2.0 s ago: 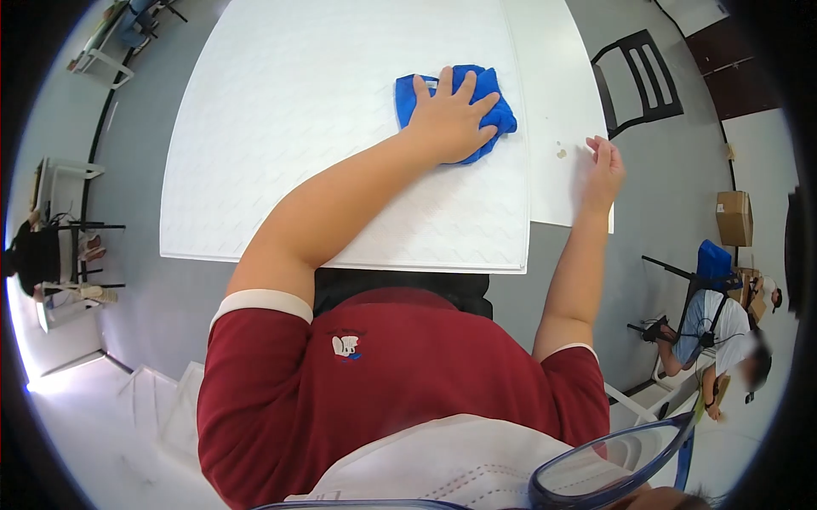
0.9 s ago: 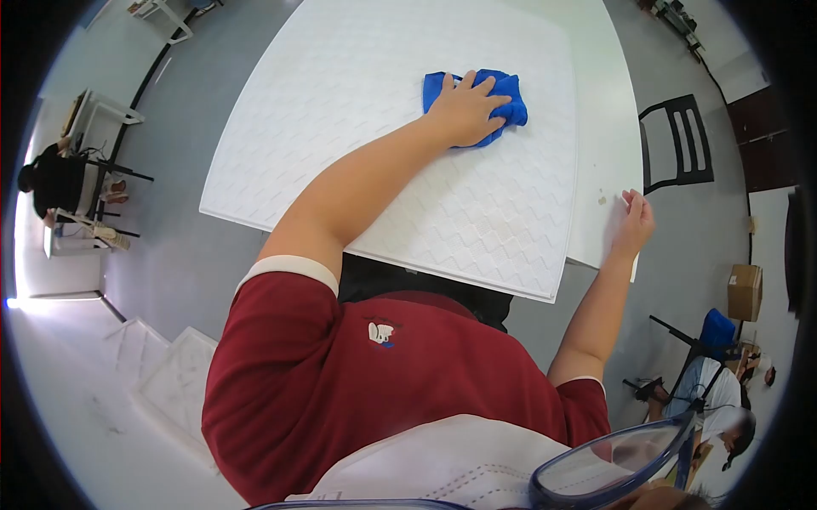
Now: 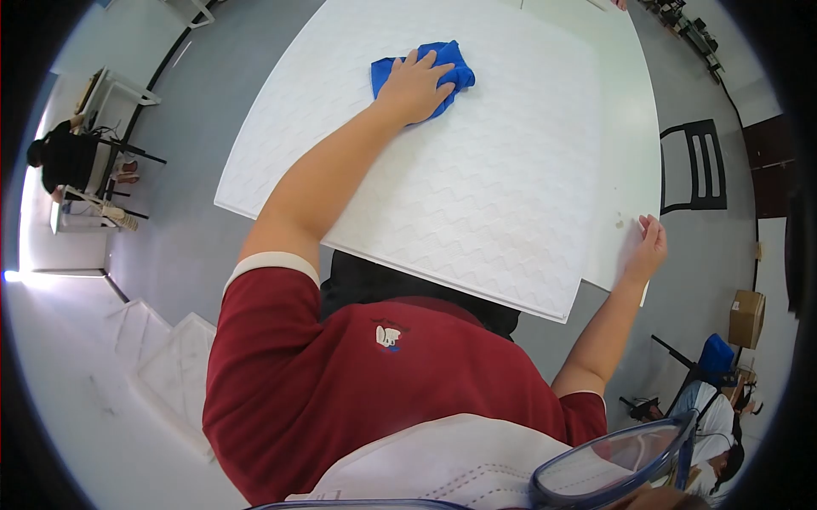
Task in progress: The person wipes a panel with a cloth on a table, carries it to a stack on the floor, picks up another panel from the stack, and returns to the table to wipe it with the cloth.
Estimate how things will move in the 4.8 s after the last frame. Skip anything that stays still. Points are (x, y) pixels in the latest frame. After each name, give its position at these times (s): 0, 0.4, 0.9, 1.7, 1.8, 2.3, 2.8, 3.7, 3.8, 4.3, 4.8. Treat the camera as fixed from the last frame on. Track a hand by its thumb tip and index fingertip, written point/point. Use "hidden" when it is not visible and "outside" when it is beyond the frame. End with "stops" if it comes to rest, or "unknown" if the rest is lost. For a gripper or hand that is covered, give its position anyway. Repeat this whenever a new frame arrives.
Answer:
blue cloth: (423, 80) (378, 68) (348, 68) (295, 67) (294, 66) (381, 81) (386, 77) (511, 110) (526, 116) (567, 137) (565, 147)
left hand: (449, 87)/(449, 65) (401, 73)/(398, 51) (367, 59)/(359, 44) (317, 59)/(307, 44) (315, 57)/(304, 45) (407, 95)/(410, 66) (412, 80)/(419, 62) (533, 131)/(543, 112) (550, 132)/(560, 115) (591, 160)/(598, 135) (591, 167)/(597, 152)

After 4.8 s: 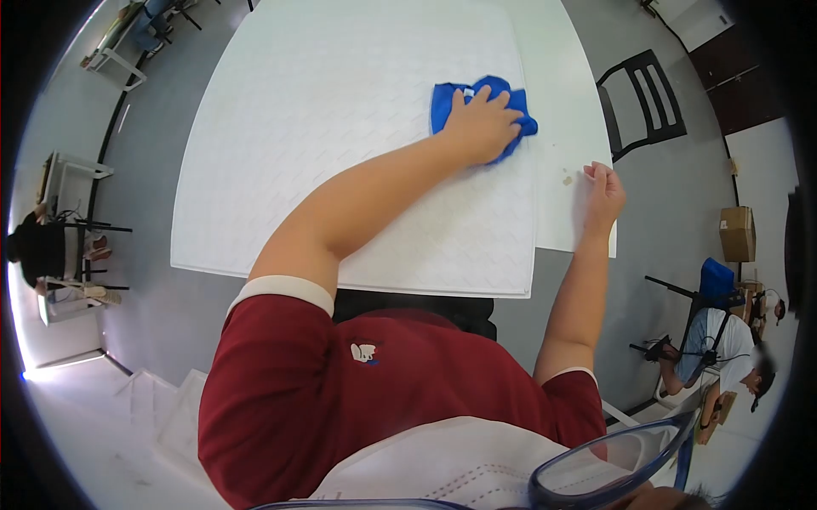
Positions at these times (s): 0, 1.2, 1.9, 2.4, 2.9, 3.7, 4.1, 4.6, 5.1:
blue cloth: (483, 119) (373, 164) (323, 156) (212, 170) (210, 170) (225, 195) (239, 198) (294, 200) (316, 201)
left hand: (514, 131)/(520, 114) (400, 186)/(414, 155) (346, 171)/(360, 143) (234, 169)/(229, 142) (227, 165)/(225, 144) (249, 200)/(246, 170) (258, 201)/(262, 174) (317, 221)/(330, 187) (335, 219)/(352, 194)

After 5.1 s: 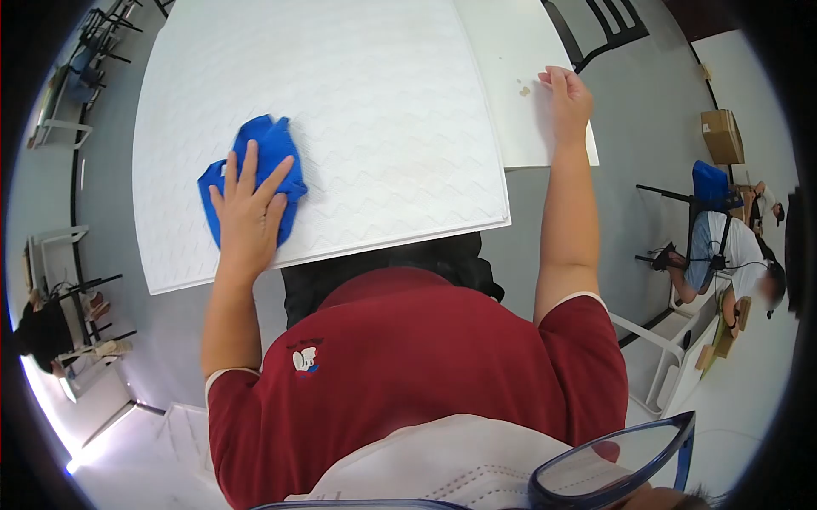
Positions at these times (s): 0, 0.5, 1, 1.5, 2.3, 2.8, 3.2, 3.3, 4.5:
blue cloth: (253, 182) (322, 167) (352, 167) (415, 172) (264, 205) (232, 209) (158, 249) (160, 246) (155, 141)
left hand: (277, 194)/(288, 164) (355, 192)/(368, 151) (381, 193)/(405, 159) (455, 211)/(476, 175) (304, 221)/(299, 178) (258, 216)/(254, 183) (174, 241)/(157, 223) (175, 239)/(157, 221) (172, 126)/(162, 111)

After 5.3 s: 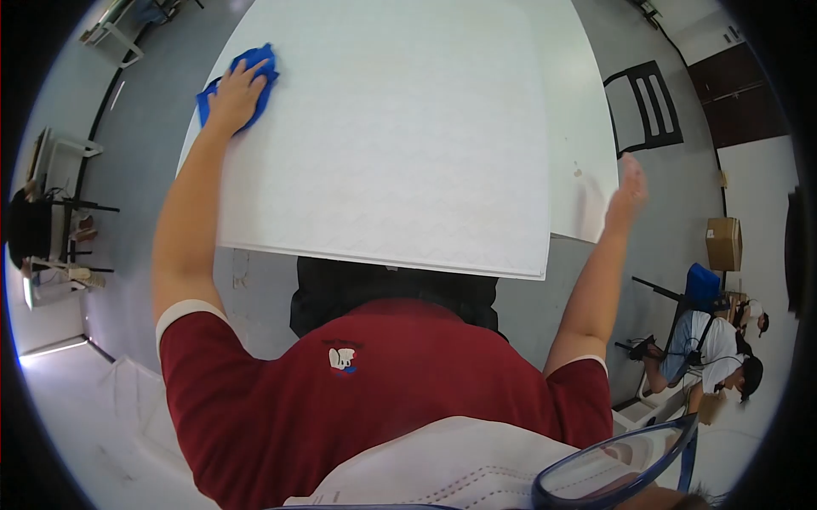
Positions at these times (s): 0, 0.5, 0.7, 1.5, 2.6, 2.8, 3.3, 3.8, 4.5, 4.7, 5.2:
blue cloth: (239, 89) (504, 179) stops
white textured square panel: (389, 108) (389, 108) (389, 108) (387, 92) (430, 127) (444, 135) (462, 144) (464, 153) (447, 154) (433, 156) (394, 141)
left hand: (263, 77)/(264, 59) (357, 98)/(359, 52) (192, 112)/(180, 103) (175, 187)/(194, 190) (331, 287)/(355, 286) (378, 301)/(398, 302) (317, 196)/(356, 206) (326, 193)/(348, 195) (322, 217)/(331, 198) (308, 234)/(314, 208) (273, 260)/(278, 230)
right hand: (631, 164)/(626, 156) (480, 182)/(488, 144) (413, 289)/(401, 260) (400, 263)/(372, 271) (519, 279)/(505, 260) (450, 324)/(446, 295) (507, 345)/(511, 312) (553, 353)/(552, 329) (563, 339)/(561, 330) (569, 331)/(567, 320) (575, 295)/(573, 282)

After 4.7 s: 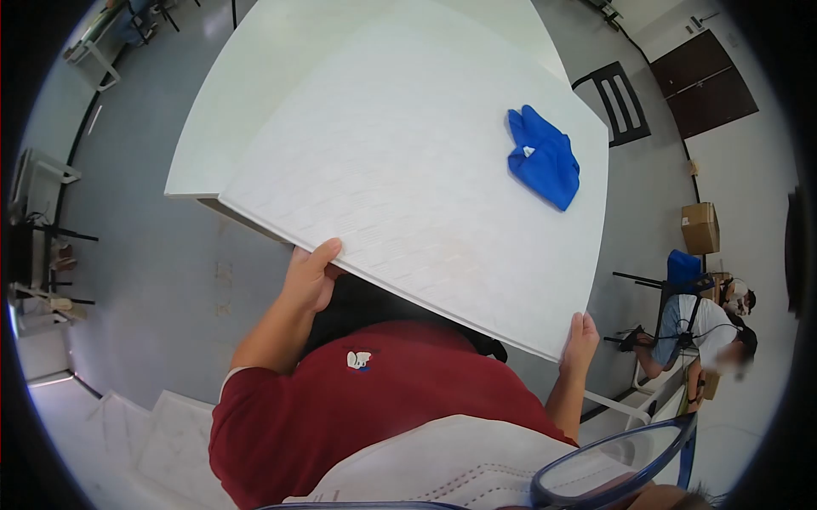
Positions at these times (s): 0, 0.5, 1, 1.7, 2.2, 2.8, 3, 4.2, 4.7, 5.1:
blue cloth: (544, 158) (544, 158) (544, 158) (544, 158) (436, 90) (443, 84) (474, 84) (438, 114) (423, 105) (290, 91)
white textured square panel: (434, 166) (403, 154) (355, 137) (384, 149) (374, 147) (364, 145) (381, 146) stops
left hand: (336, 238)/(334, 215) (301, 266)/(299, 238) (251, 263)/(256, 246) (258, 273)/(276, 249) (306, 277)/(301, 249) (310, 277)/(304, 250) (313, 305)/(331, 284) (459, 145)/(459, 102) (440, 126)/(448, 104) (314, 93)/(298, 63)
right hand: (577, 314)/(573, 306) (580, 279)/(575, 269) (542, 232)/(552, 217) (558, 219)/(570, 211) (409, 98)/(418, 61) (435, 69)/(440, 56) (465, 72)/(478, 55) (592, 172)/(605, 170) (592, 171)/(598, 174) (590, 171)/(596, 174)

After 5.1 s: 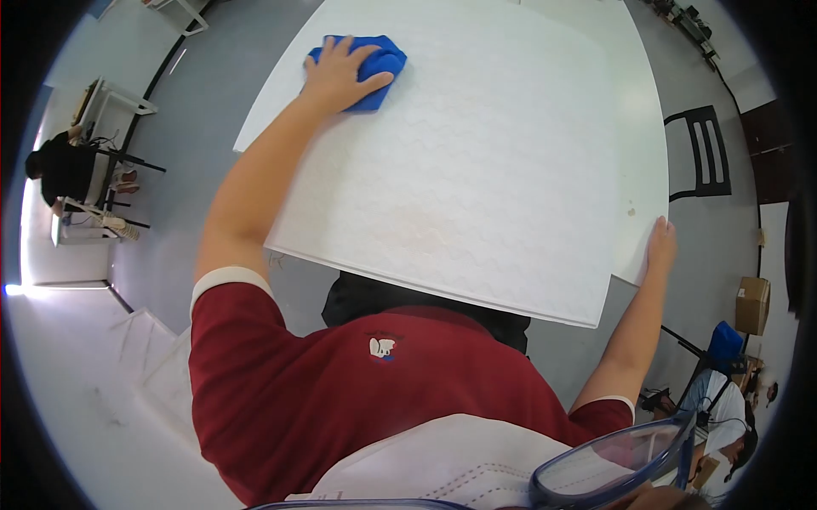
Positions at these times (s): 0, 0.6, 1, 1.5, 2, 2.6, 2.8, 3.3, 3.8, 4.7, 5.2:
blue cloth: (357, 73) (353, 73) (326, 55) (310, 76) (308, 74) (283, 158) (285, 156) (277, 158) (287, 198) (375, 161) (387, 151)
left hand: (387, 77)/(374, 44) (380, 80)/(369, 51) (327, 50)/(313, 41) (330, 78)/(316, 53) (311, 64)/(305, 60) (310, 179)/(307, 130) (314, 173)/(311, 133) (285, 165)/(288, 136) (321, 231)/(312, 176) (417, 192)/(419, 137) (414, 178)/(436, 148)

